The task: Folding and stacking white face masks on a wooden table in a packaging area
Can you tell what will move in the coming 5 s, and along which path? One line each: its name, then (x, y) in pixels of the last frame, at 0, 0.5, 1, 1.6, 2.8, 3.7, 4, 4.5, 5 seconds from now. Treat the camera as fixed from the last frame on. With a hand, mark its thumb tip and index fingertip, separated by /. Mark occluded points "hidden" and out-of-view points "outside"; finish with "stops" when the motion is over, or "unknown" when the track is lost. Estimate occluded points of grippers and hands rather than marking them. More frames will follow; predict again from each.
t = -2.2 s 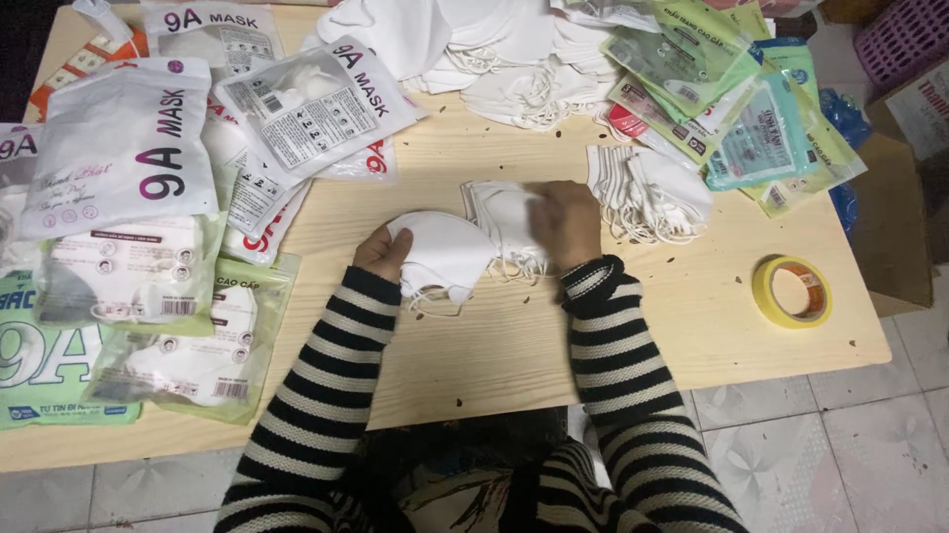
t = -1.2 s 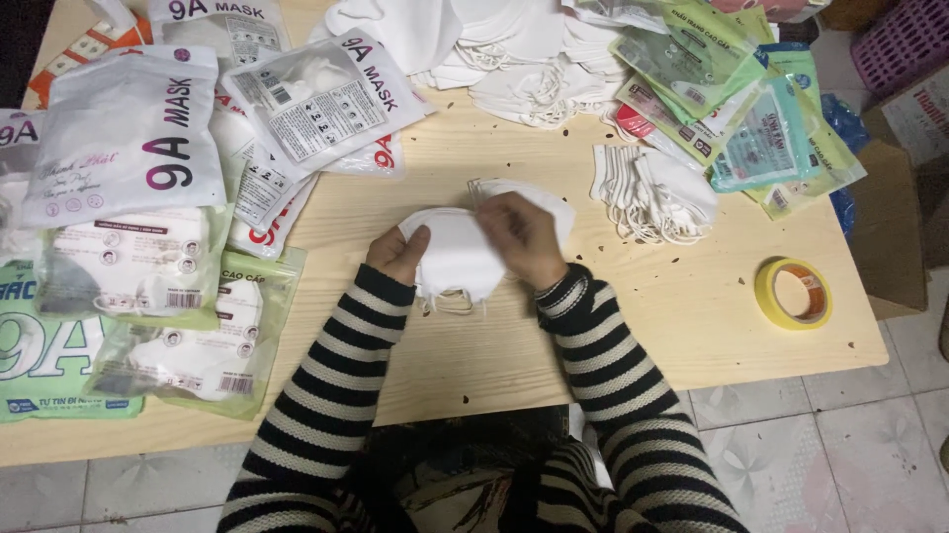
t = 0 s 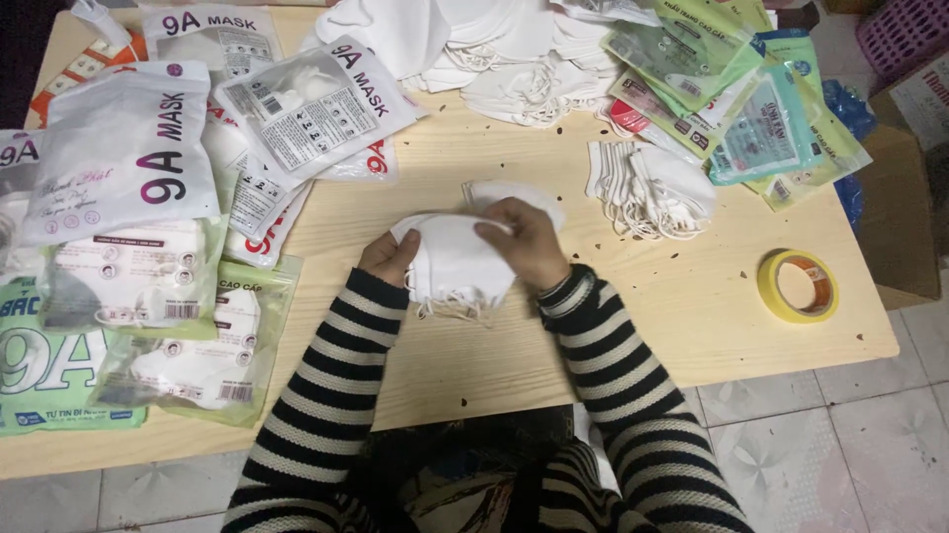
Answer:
white face mask: hidden hidden hidden hidden (505, 206) (505, 210) (517, 195) (456, 249) hidden
right hand: (469, 228)/(475, 215) (498, 202)/(494, 195) (506, 219)/(527, 177) (545, 180)/(550, 177) (507, 218)/(529, 176) (522, 213)/(530, 196) (562, 174)/(565, 173) (476, 223)/(478, 216) (470, 229)/(472, 216)

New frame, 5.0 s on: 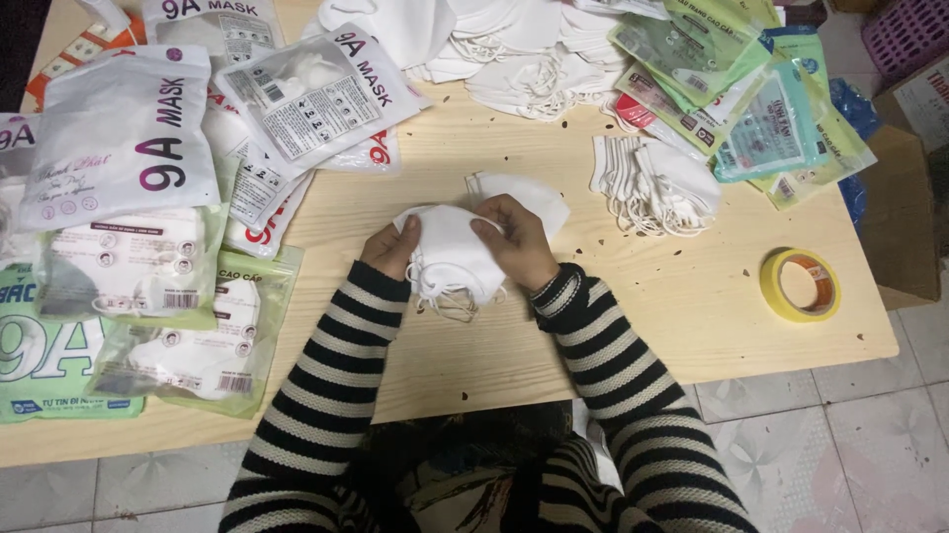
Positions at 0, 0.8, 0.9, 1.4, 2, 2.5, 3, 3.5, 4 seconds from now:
white face mask: (528, 197) (528, 197) (513, 198) (521, 183) (463, 243) hidden hidden hidden hidden
left hand: (408, 218)/(418, 228) (412, 227)/(388, 186) (415, 230)/(383, 181) (418, 233)/(427, 219) (418, 225)/(427, 233) (419, 231)/(425, 236) (430, 234)/(433, 237) (426, 236)/(428, 239) (425, 227)/(434, 237)
right hand: (474, 223)/(475, 210) (518, 216)/(538, 174) (520, 214)/(540, 173) (559, 171)/(565, 163) (476, 220)/(477, 204) (465, 232)/(467, 210) (457, 239)/(468, 224) (458, 239)/(465, 233) (465, 234)/(469, 226)

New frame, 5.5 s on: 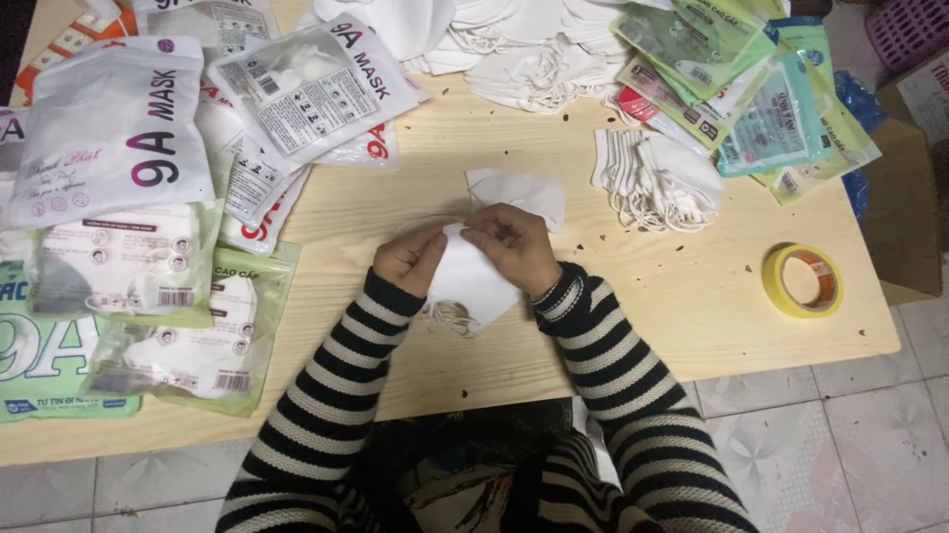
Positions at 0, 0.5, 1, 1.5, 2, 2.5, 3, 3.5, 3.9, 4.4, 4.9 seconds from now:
stack of white face masks: (467, 275) (456, 259) (458, 263) (457, 259) (454, 252) (454, 248) (440, 236) (455, 251) (456, 253) (415, 229) (445, 240)
white face mask: (522, 194) (522, 194) (520, 194) (543, 178) (457, 236) hidden hidden hidden hidden hidden hidden
white face mask: hidden hidden hidden (492, 187) (492, 187) (492, 187) (492, 187) (526, 166) (456, 239) hidden hidden
small pile of white face masks: hidden hidden hidden hidden hidden hidden hidden hidden hidden (465, 253) (541, 212)
left hand: (443, 235)/(451, 224) (417, 220)/(410, 212) (421, 223)/(420, 218) (415, 229)/(416, 230) (405, 214)/(410, 212) (414, 204)/(413, 205) (387, 203)/(392, 208) (399, 221)/(406, 230) (404, 213)/(415, 226) (363, 192)/(376, 184) (393, 214)/(398, 219)
right hand: (464, 231)/(466, 219) (518, 202)/(536, 162) (526, 195)/(537, 172) (569, 173)/(582, 148) (469, 222)/(472, 185) (465, 231)/(471, 197) (530, 185)/(554, 159) (564, 166)/(569, 163) (486, 218)/(491, 211) (447, 239)/(450, 209) (489, 230)/(495, 218)

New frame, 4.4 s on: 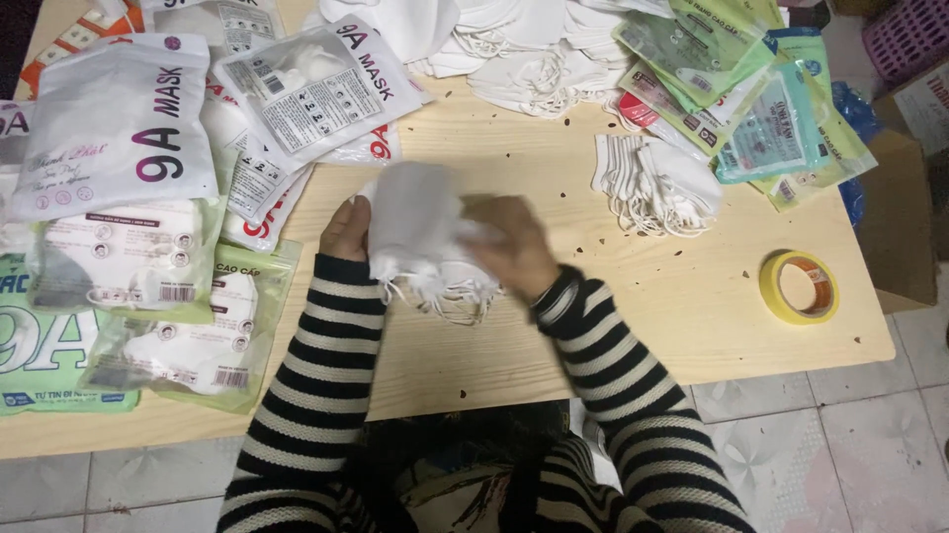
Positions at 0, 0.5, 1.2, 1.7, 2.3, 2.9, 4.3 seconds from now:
stack of white face masks: (418, 230) (447, 241) (454, 254) (450, 250) (451, 254) (460, 258) (468, 282)
small pile of white face masks: (472, 252) (547, 214) (547, 222) stops
white face mask: hidden hidden (534, 208) (537, 202) (469, 251) hidden hidden
left hand: (367, 192)/(380, 185) (395, 214)/(401, 219) (422, 215)/(428, 217) (415, 214)/(420, 223) (421, 209)/(429, 226) (434, 216)/(439, 219) (447, 228)/(452, 241)
right hand: (449, 240)/(453, 210) (491, 232)/(497, 220) (535, 208)/(551, 177) (559, 177)/(571, 174) (484, 213)/(495, 209) (464, 226)/(473, 207) (464, 251)/(468, 220)

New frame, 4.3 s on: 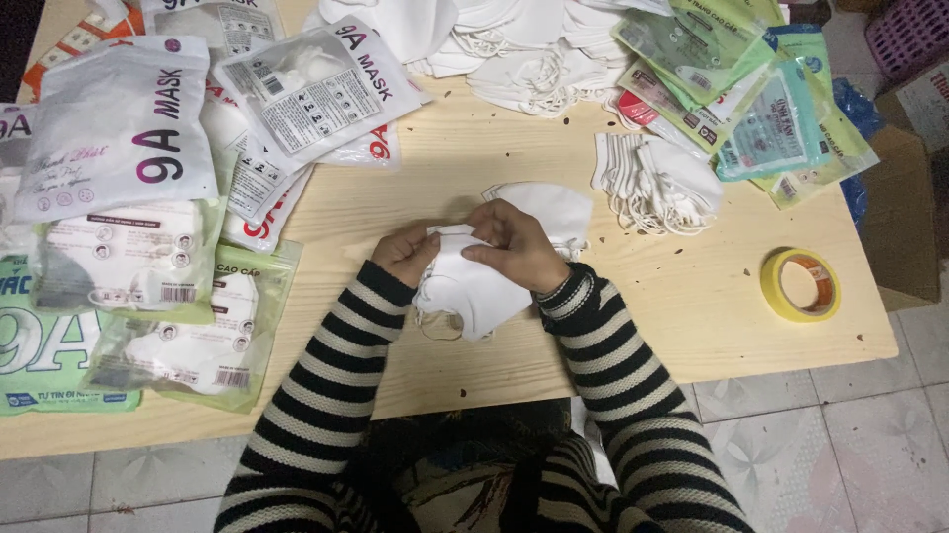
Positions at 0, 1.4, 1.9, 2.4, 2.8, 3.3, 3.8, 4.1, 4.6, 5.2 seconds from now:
stack of white face masks: (467, 281) (453, 252) (458, 258) (453, 256) (453, 248) (455, 261) stops
white face mask: (549, 209) (530, 192) (463, 255) hidden hidden hidden hidden hidden hidden hidden
white face mask: hidden hidden (541, 212) (541, 212) (541, 212) (541, 212) (538, 213) (536, 212) (535, 211) (469, 257)
left hand: (446, 228)/(451, 241) (415, 229)/(427, 215) (422, 221)/(422, 219) (417, 223)/(417, 220) (411, 218)/(413, 211) (417, 220)/(418, 220) (419, 227)/(422, 227) (418, 225)/(423, 224) (416, 223)/(423, 221) (422, 215)/(431, 213)
right hand: (463, 251)/(467, 220) (562, 169)/(572, 165) (488, 214)/(488, 203) (528, 217)/(549, 174) (532, 217)/(551, 174) (531, 218)/(542, 188) (534, 217)/(550, 189) (542, 204)/(544, 193) (559, 178)/(557, 171) (478, 219)/(478, 214)

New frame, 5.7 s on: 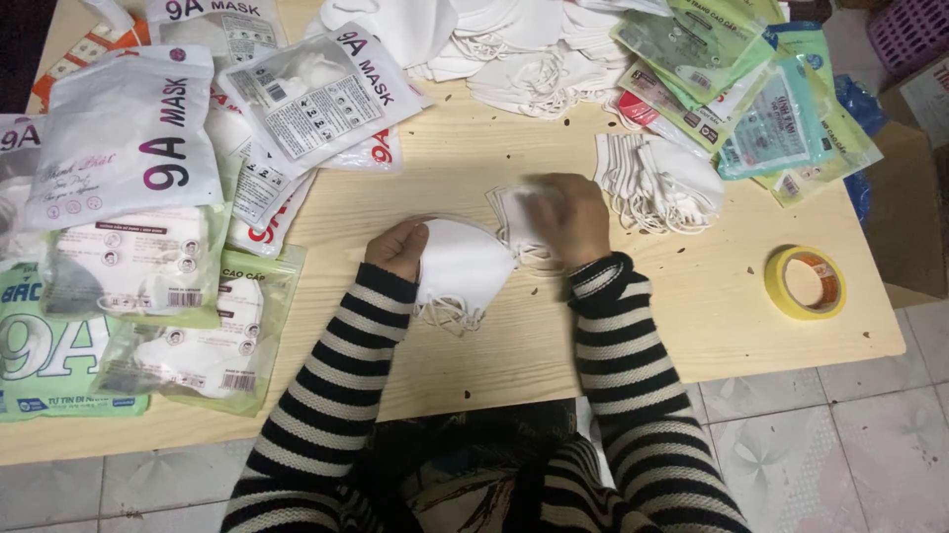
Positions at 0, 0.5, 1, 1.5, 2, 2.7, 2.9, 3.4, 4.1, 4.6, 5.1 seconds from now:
white face mask: (526, 213) (529, 214) (530, 210) (531, 210) (542, 207) (463, 248) (464, 251) hidden hidden hidden hidden
left hand: (423, 224)/(430, 220) (425, 223)/(431, 218) (422, 226)/(429, 222) (423, 227)/(430, 221) (425, 227)/(431, 224) (426, 224)/(432, 220) (430, 224)/(433, 219) (431, 228)/(433, 235) (428, 228)/(433, 230) (423, 233)/(426, 246) (424, 233)/(426, 246)
right hand: (522, 192)/(530, 172) (537, 205)/(544, 189) (519, 199)/(543, 174) (536, 214)/(546, 191) (549, 190)/(556, 184) (473, 239)/(470, 221) (478, 234)/(476, 218) (529, 208)/(536, 184) (550, 209)/(558, 187) (542, 220)/(554, 192) (537, 195)/(553, 186)

